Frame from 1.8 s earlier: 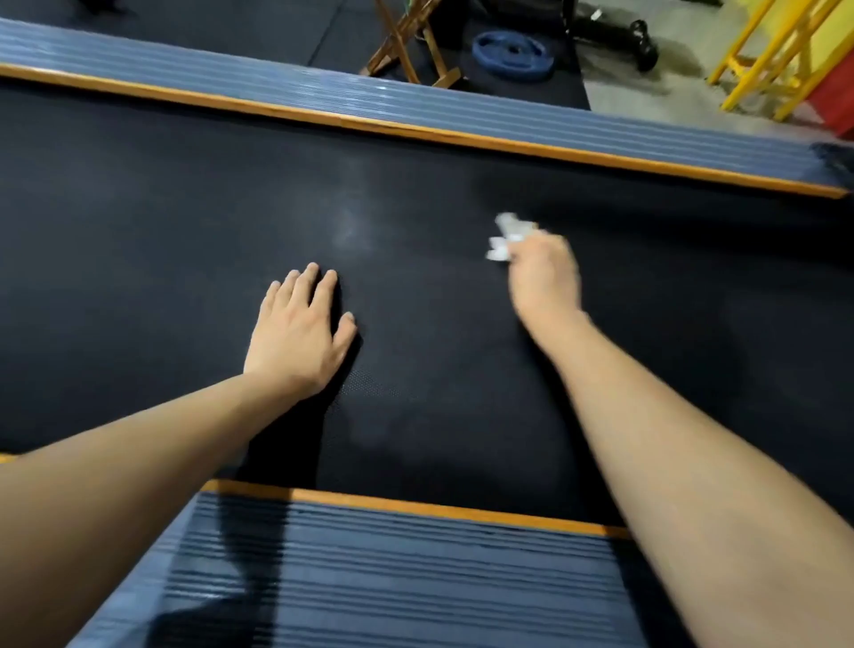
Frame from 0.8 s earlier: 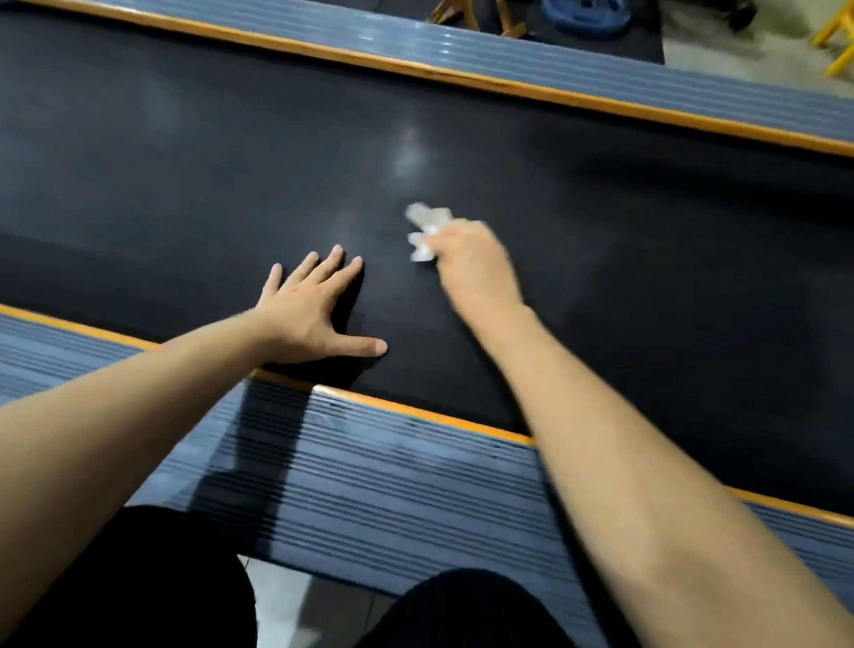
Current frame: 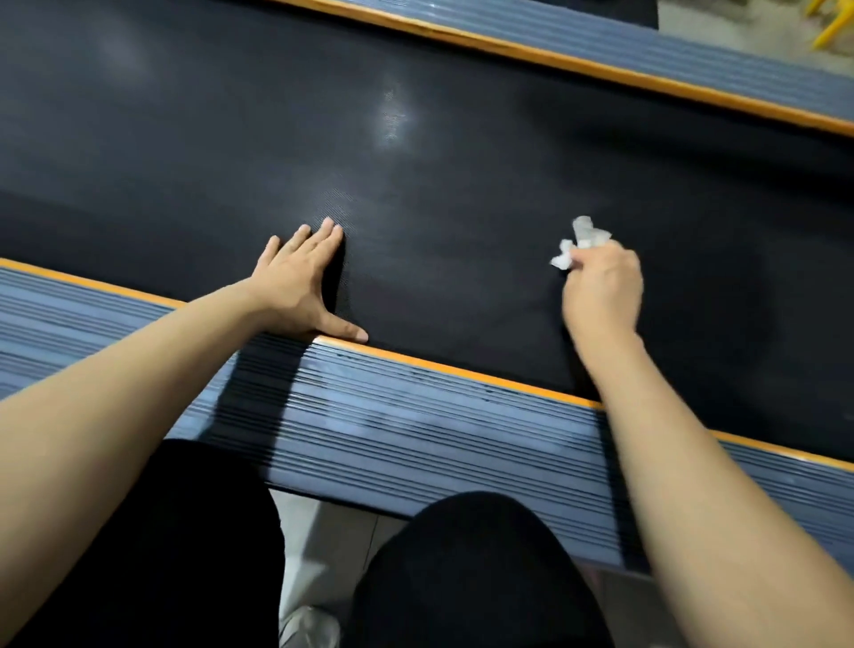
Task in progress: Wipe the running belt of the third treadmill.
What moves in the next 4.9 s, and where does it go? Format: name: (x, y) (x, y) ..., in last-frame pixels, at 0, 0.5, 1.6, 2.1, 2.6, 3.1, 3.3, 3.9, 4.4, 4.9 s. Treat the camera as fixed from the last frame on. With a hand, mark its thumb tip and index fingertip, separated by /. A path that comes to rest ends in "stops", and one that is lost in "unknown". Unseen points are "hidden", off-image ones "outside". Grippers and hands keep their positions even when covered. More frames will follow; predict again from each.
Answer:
crumpled white wipe: (579, 242) (583, 267) (386, 208) (373, 126) (370, 126) (388, 55) (355, 93) (375, 97) (387, 75) (340, 235)
left hand: (372, 342)/(339, 226) (367, 342)/(333, 226) (367, 335)/(333, 224) (358, 254)/(321, 176) (360, 260)/(316, 178) (359, 253)/(313, 179) (360, 250)/(296, 185) (364, 284)/(263, 247) (359, 303)/(229, 281) (357, 314)/(230, 279)
right hand: (584, 248)/(579, 232) (598, 301)/(575, 285) (398, 210)/(387, 210) (382, 140)/(374, 136) (378, 144)/(372, 134) (409, 72)/(405, 88) (376, 105)/(373, 118) (400, 114)/(387, 123) (408, 85)/(395, 102) (365, 234)/(362, 241)

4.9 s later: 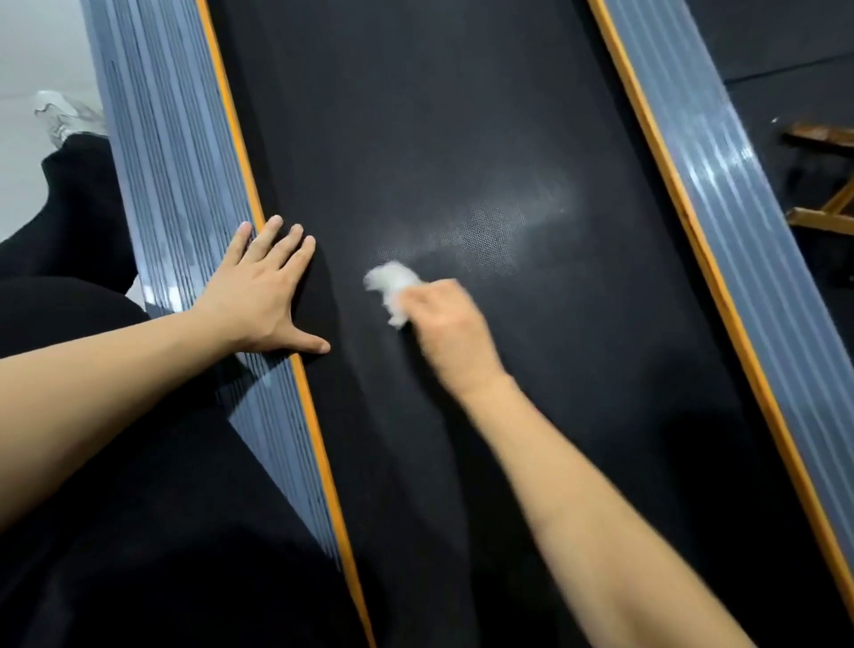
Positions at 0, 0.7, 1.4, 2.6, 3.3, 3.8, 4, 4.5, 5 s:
crumpled white wipe: (394, 289) (529, 191) (597, 167) (342, 185) (434, 166) (361, 205) (581, 151) (592, 148) (583, 145)
left hand: (335, 346)/(307, 231) (334, 340)/(309, 229) (335, 337)/(307, 226) (320, 332)/(344, 275) (328, 324)/(350, 260) (311, 348)/(340, 297) (323, 331)/(343, 299) (403, 172)/(414, 130) (335, 184)/(347, 122)
right hand: (408, 307)/(403, 308) (538, 213)/(526, 209) (608, 189)/(596, 193) (366, 210)/(350, 210) (444, 194)/(438, 201) (388, 221)/(377, 229) (591, 175)/(574, 177) (575, 179)/(576, 173) (593, 159)/(589, 138)

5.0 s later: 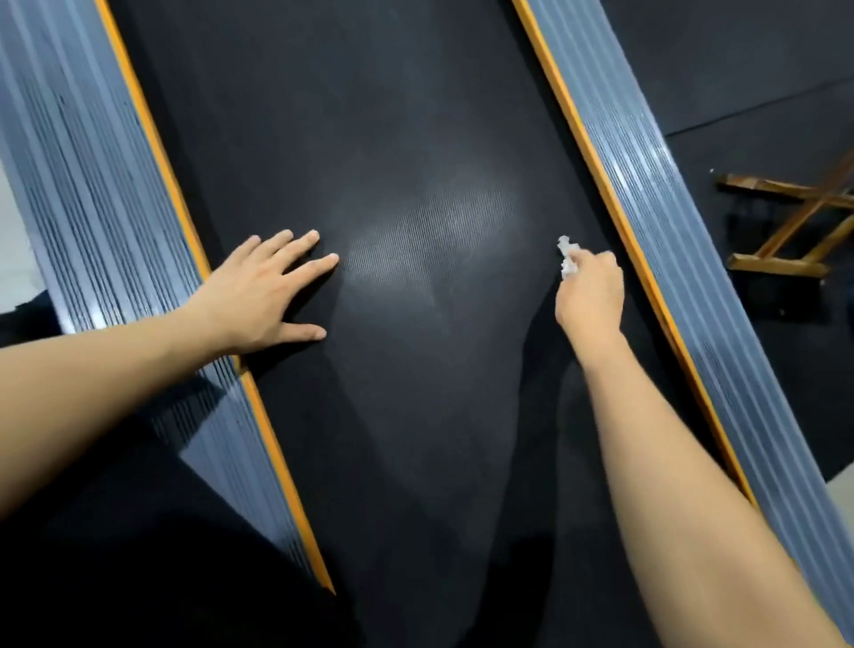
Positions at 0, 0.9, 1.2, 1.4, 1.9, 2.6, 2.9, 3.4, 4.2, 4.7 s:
crumpled white wipe: (568, 257) (481, 244) (439, 267) (582, 221) (358, 306) (270, 361) (513, 222) (448, 221) (532, 185) (308, 277)
left hand: (330, 335)/(332, 255) (316, 333)/(318, 257) (315, 333)/(318, 258) (315, 334)/(316, 259) (288, 337)/(293, 274) (242, 313)/(252, 262) (305, 355)/(321, 312) (373, 381)/(376, 326) (361, 379)/(381, 320) (319, 409)/(355, 354)
right hand: (580, 273)/(573, 248) (494, 260)/(477, 245) (450, 286)/(432, 275) (602, 242)/(591, 222) (390, 330)/(376, 323) (295, 363)/(288, 354) (527, 227)/(512, 221) (465, 232)/(444, 217) (549, 199)/(535, 194) (344, 271)/(322, 274)

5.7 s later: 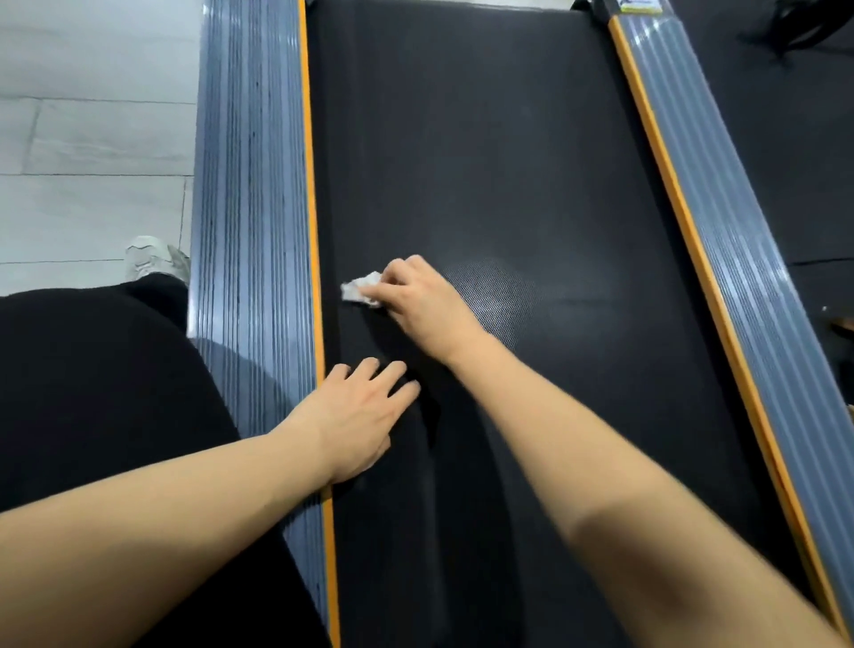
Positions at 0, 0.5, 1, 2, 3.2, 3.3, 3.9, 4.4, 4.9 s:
crumpled white wipe: (362, 289) (569, 262) (640, 238) (563, 207) (433, 243) (479, 227) (496, 219) (472, 213) (397, 244)
left hand: (395, 425)/(418, 371) (451, 352)/(481, 301) (447, 368)/(484, 292) (445, 367)/(482, 295) (402, 361)/(455, 321) (361, 368)/(420, 330) (364, 379)/(401, 335) (374, 358)/(390, 329) (369, 352)/(387, 309)
right hand: (401, 302)/(378, 297) (586, 293)/(571, 274) (651, 265)/(640, 256) (578, 219)/(564, 213) (461, 258)/(442, 251) (506, 246)/(490, 237) (511, 243)/(501, 239) (493, 234)/(485, 234) (429, 254)/(416, 254)

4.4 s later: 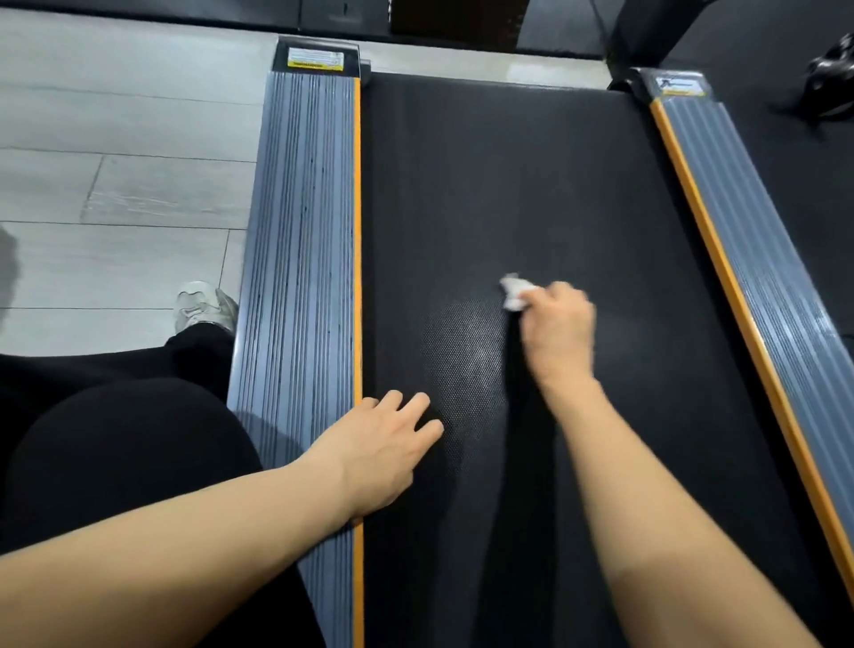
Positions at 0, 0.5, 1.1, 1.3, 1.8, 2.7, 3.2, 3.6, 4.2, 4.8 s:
crumpled white wipe: (516, 291) (440, 321) (649, 339) (651, 336) (651, 333) (653, 253) (566, 249) (397, 261) (396, 275) (515, 262)
left hand: (415, 450)/(433, 417) (409, 440)/(428, 392) (539, 349)/(554, 308) (514, 373)/(556, 313) (509, 394)/(558, 312) (450, 392)/(487, 323) (427, 379)/(472, 338) (407, 426)/(459, 368) (408, 404)/(458, 367) (404, 369)/(437, 332)
right hand: (538, 314)/(529, 312) (472, 333)/(459, 332) (653, 360)/(653, 338) (653, 358)/(658, 332) (657, 358)/(657, 341) (671, 261)/(659, 266) (588, 268)/(580, 264) (426, 285)/(418, 279) (418, 277)/(414, 280) (540, 274)/(531, 271)

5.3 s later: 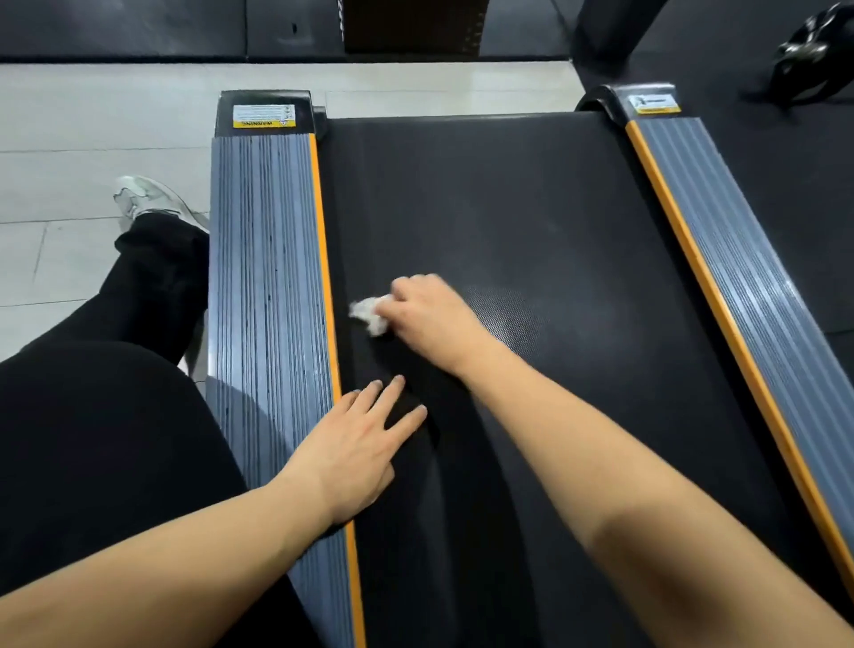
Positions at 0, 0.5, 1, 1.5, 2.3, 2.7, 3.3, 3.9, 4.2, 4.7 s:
crumpled white wipe: (371, 313) (382, 290) (414, 319) (526, 275) (599, 244) (482, 261) (484, 245) (394, 262) (488, 239) (427, 227)
left hand: (383, 472)/(413, 408) (383, 454)/(406, 402) (390, 441)/(403, 402) (454, 384)/(458, 319) (469, 357)/(464, 287) (470, 357)/(465, 289) (468, 355)/(465, 283) (365, 392)/(404, 348) (392, 391)/(420, 332) (374, 378)/(409, 340)
right hand: (404, 311)/(397, 314) (417, 297)/(408, 296) (437, 331)/(424, 330) (537, 296)/(519, 282) (615, 260)/(606, 262) (510, 272)/(494, 266) (513, 259)/(496, 252) (418, 274)/(404, 264) (503, 250)/(493, 232) (442, 241)/(421, 230)

